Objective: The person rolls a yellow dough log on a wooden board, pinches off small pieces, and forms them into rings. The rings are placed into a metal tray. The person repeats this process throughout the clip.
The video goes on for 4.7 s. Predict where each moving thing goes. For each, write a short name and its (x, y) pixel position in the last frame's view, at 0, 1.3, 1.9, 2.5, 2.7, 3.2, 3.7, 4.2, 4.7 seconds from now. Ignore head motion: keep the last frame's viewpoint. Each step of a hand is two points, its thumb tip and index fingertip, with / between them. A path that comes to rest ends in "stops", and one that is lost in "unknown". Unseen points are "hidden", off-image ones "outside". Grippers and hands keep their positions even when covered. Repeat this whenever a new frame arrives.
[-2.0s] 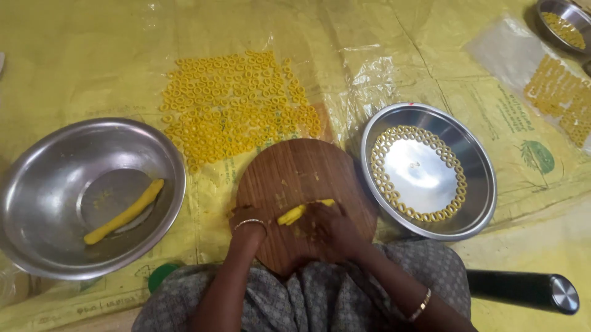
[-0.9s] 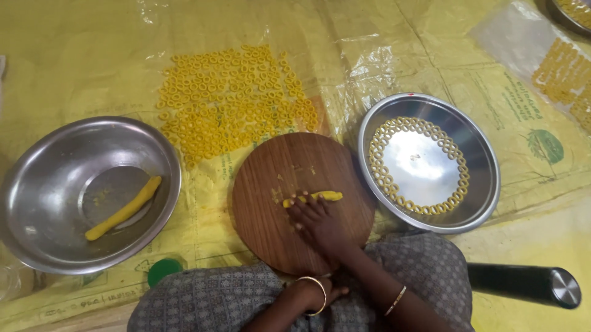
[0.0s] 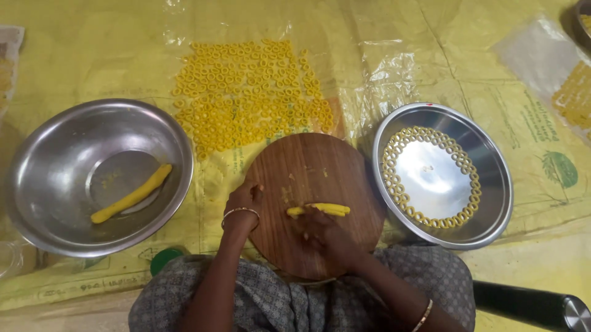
yellow dough log, tapering thin: (319, 210) (317, 208) (315, 193) (318, 204) (323, 208) (319, 210) (321, 212) (317, 182) (326, 208)
left hand: (261, 188)/(258, 187) (269, 188)/(267, 189) (276, 191)/(276, 191) (264, 193)/(262, 193) (265, 193)/(263, 194) (260, 194)/(257, 193) (263, 198)/(250, 186) (261, 200)/(247, 188) (333, 255)/(337, 238)
right hand: (311, 237)/(303, 225) (318, 212)/(315, 202) (297, 192)/(306, 169) (303, 224)/(298, 203) (332, 218)/(331, 202) (384, 203)/(387, 196) (299, 245)/(298, 228) (285, 188)/(282, 164) (304, 245)/(298, 220)

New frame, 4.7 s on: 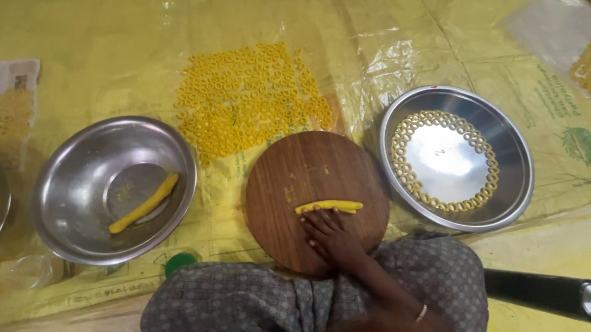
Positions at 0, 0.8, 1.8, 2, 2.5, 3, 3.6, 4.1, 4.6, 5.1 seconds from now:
yellow dough log, tapering thin: (329, 206) (333, 205) (324, 205) (325, 189) (323, 194) (323, 203) (325, 208) (324, 206) (321, 195) (320, 200)
left hand: (331, 251)/(336, 233) (297, 213)/(288, 191) (266, 187)/(256, 177) (266, 188)/(255, 178) (267, 188)/(256, 178) (270, 190)/(255, 177) (275, 191)/(259, 176) stops
right hand: (310, 243)/(302, 219) (309, 236)/(303, 214) (291, 234)/(288, 208) (285, 207)/(283, 182) (287, 214)/(282, 192) (286, 229)/(285, 204) (286, 232)/(287, 207) (292, 233)/(286, 210) (290, 216)/(288, 193) (290, 225)/(288, 201)

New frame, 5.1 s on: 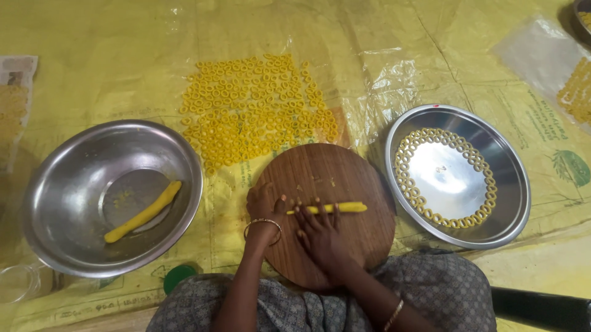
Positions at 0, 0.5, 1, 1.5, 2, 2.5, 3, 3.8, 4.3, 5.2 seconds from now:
left hand: (283, 199)/(268, 183) (283, 197)/(268, 183) (283, 199)/(269, 184) (279, 205)/(262, 191) (278, 222)/(268, 222) (322, 282)/(311, 276) (318, 304)/(316, 297) (273, 212)/(260, 210) (274, 205)/(267, 199) (275, 207)/(268, 200)
right hand: (298, 233)/(297, 208) (293, 222)/(290, 200) (290, 232)/(288, 208) (297, 238)/(294, 215) (345, 239)/(346, 230) (355, 240)/(353, 240) (348, 234)/(350, 247) (349, 220)/(346, 232) (330, 225)/(323, 223) (342, 216)/(336, 224)

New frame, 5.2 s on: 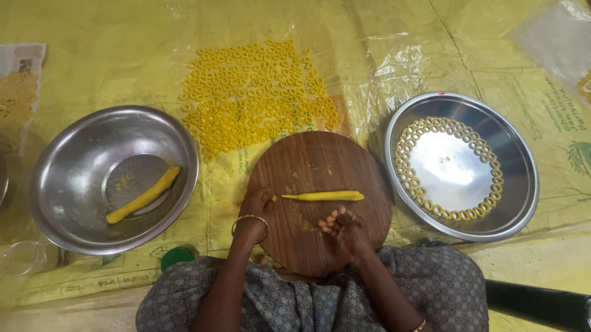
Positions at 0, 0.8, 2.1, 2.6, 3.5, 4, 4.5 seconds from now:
yellow dough log, tapering thin: (324, 196) (324, 196) (325, 228) (314, 174) (326, 199) (324, 207) (323, 195)
right hand: (341, 208)/(335, 216) (333, 209)/(328, 211) (309, 249)/(307, 220) (294, 137)/(301, 115) (291, 220)/(286, 200) (293, 229)/(289, 209) (285, 217)/(286, 193)

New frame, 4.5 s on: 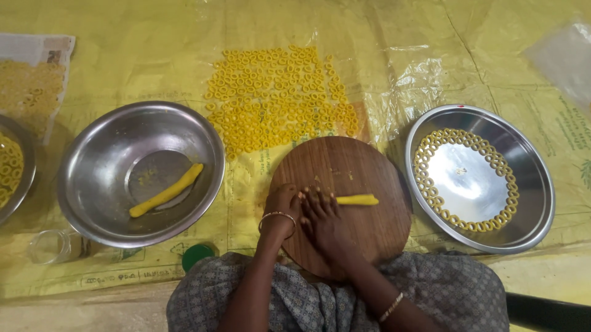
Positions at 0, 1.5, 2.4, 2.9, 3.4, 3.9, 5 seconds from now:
yellow dough log, tapering thin: (340, 200) (342, 194) (345, 196) (343, 188) (344, 191) (345, 191) (345, 197)
right hand: (303, 219)/(304, 196) (310, 205)/(316, 183) (316, 211)/(320, 188) (306, 211)/(305, 189) (302, 216)/(302, 192) (299, 218)/(299, 193) (315, 217)/(317, 194)

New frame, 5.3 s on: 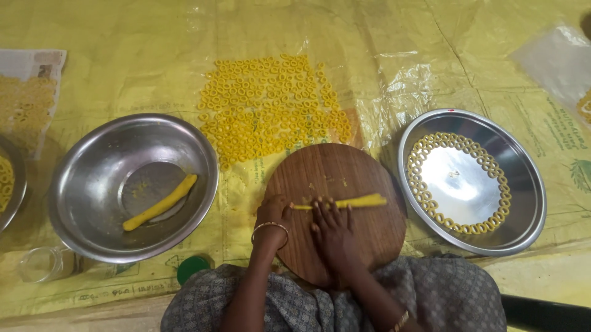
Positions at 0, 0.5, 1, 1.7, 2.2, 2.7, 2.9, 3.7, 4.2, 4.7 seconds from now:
right hand: (313, 223)/(315, 200) (317, 226)/(321, 203) (321, 228)/(325, 205) (323, 214)/(327, 189) (328, 219)/(327, 196) (329, 223)/(330, 198) (332, 236)/(332, 210) (335, 235)/(334, 212) stops

